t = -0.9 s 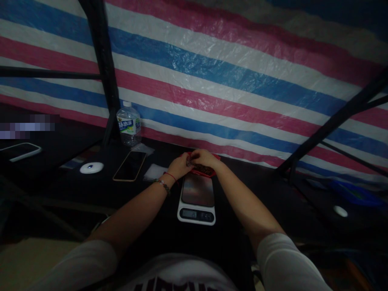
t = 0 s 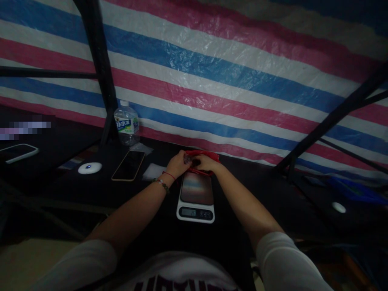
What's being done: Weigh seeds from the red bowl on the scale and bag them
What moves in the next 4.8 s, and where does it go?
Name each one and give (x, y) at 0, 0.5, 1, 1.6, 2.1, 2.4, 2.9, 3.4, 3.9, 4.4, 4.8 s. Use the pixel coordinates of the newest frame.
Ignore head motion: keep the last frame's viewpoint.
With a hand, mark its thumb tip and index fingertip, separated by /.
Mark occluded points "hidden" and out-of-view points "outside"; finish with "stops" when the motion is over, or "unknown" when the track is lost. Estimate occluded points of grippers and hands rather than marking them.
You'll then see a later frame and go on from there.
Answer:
small clear plastic cup: (187, 159) (187, 159) (188, 159) (189, 160) (189, 160) (189, 160) (190, 160) (199, 163) (205, 178) (202, 186) (202, 188)
small clear zip bag: hidden hidden hidden hidden hidden hidden hidden (193, 164) (182, 168) (188, 182) (194, 196)
left hand: (191, 163)/(187, 156) (190, 162)/(187, 156) (191, 162)/(187, 156) (192, 164)/(189, 156) (192, 164)/(189, 156) (192, 164)/(189, 156) (192, 164)/(190, 156) (200, 168)/(197, 161) (191, 176)/(186, 160) (195, 190)/(190, 180) (198, 202)/(199, 189)
right hand: (196, 168)/(191, 164) (193, 167)/(188, 162) (197, 162)/(193, 162) (190, 157)/(188, 157) (193, 157)/(189, 157) (194, 161)/(190, 159) (196, 159)/(192, 157) (198, 167)/(199, 156) (200, 184)/(199, 171) (203, 185)/(197, 181) (192, 199)/(189, 195)

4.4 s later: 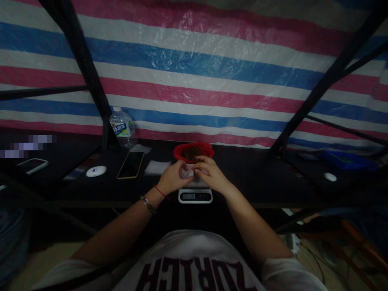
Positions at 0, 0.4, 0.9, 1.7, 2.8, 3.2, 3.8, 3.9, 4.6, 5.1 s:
small clear plastic cup: (197, 172) (197, 173) (197, 175) (201, 164) (197, 165) (196, 173) stops
small clear zip bag: (185, 171) (191, 182) (187, 177) (180, 170) stops
left hand: (192, 177)/(186, 169) (195, 186)/(195, 176) (193, 185)/(192, 170) (188, 175)/(184, 168) (187, 173)/(183, 168) stops
right hand: (197, 171)/(192, 168) (190, 185)/(187, 182) (200, 170)/(193, 168) (200, 167)/(200, 159) (196, 170)/(195, 160) (203, 173)/(201, 161) (216, 167)/(211, 164) (216, 167)/(211, 165) (215, 166)/(208, 163) (199, 173)/(199, 162)

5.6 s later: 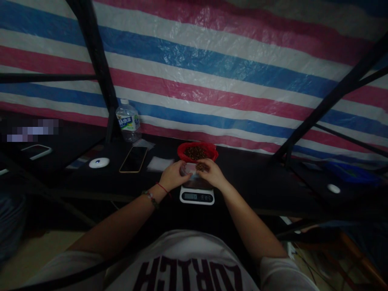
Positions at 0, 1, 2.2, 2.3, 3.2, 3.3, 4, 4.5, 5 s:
small clear zip bag: (183, 169) (178, 162) (207, 169) (208, 174) (210, 173) (212, 173) (207, 170) (207, 174) (206, 175)
left hand: (190, 174)/(187, 167) (186, 164)/(187, 159) (200, 178)/(200, 169) (198, 172)/(196, 170) (195, 170)/(193, 170) (195, 170)/(193, 170) (194, 171)/(193, 171) (196, 173)/(196, 174) (197, 175)/(197, 176)
right hand: (197, 172)/(196, 162) (199, 172)/(196, 164) (205, 172)/(203, 174) (205, 172)/(205, 174) (205, 172)/(205, 173) (206, 172)/(206, 174) (203, 172)/(203, 173) (202, 174)/(202, 175) (201, 175)/(202, 177)

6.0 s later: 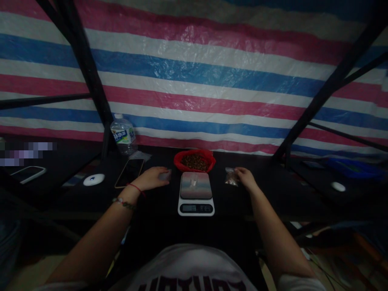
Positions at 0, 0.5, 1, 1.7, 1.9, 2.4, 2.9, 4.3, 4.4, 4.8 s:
small clear plastic cup: (193, 182) (193, 182) (193, 182) (193, 182) (193, 182) (193, 182) (193, 182) (193, 182) (193, 182) (192, 174)
small clear zip bag: (164, 175) (165, 175) (165, 171) (197, 183) (198, 185) (196, 194) (197, 185) (177, 178) (180, 180) hidden
left hand: (169, 182)/(170, 172) (168, 184)/(169, 170) (169, 179)/(167, 164) (197, 201)/(197, 176) (202, 205)/(198, 194) (198, 202)/(195, 211) (189, 192)/(189, 198) (180, 183)/(183, 177) (184, 185)/(187, 177) (196, 179)/(194, 172)
right hand: (235, 168)/(235, 169) (233, 167)/(233, 165) (225, 164)/(223, 163) (201, 186)/(205, 193) (198, 188)/(204, 194) (193, 201)/(200, 207) (204, 188)/(201, 190) (200, 164)/(194, 162) (195, 167)/(192, 162) (197, 170)/(195, 167)

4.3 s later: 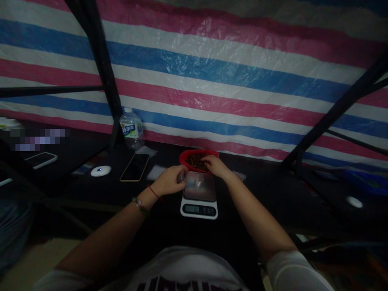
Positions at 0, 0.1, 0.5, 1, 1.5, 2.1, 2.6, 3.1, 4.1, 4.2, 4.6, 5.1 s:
small clear plastic cup: (198, 182) (198, 182) (197, 174) (193, 157) (192, 159) (189, 155) (191, 158) (191, 160) (191, 159) (189, 156) (190, 159) (192, 159)
left hand: (185, 182)/(188, 176) (189, 184)/(192, 176) (201, 179)/(199, 172) (195, 161)/(193, 156) (195, 163)/(191, 156) (193, 159)/(188, 154) (195, 161)/(191, 156) (195, 162)/(191, 156) (194, 162)/(190, 156) (192, 161)/(187, 155) (194, 162)/(189, 157) (195, 163)/(191, 158)
right hand: (205, 164)/(200, 161) (200, 166)/(197, 161) (201, 170)/(200, 167) (204, 160)/(200, 159) (195, 153)/(193, 153) (199, 166)/(194, 163) (198, 166)/(195, 164) (201, 160)/(196, 158) (202, 156)/(197, 156) (202, 165)/(198, 162) (205, 170)/(202, 167) (202, 161)/(199, 161)

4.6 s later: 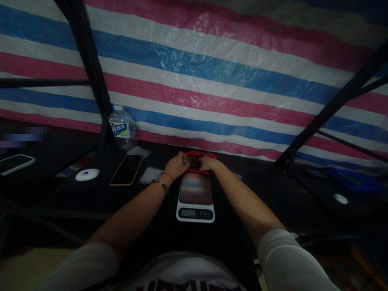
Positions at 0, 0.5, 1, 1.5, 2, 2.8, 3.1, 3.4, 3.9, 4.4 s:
right hand: (201, 171)/(198, 168) (198, 162)/(195, 162) (189, 158)/(187, 155) (189, 151)/(190, 154) (192, 159)/(188, 158) (198, 172)/(193, 176) (198, 172)/(194, 176) (199, 164)/(195, 165) (195, 171)/(195, 175) (190, 172)/(192, 176)

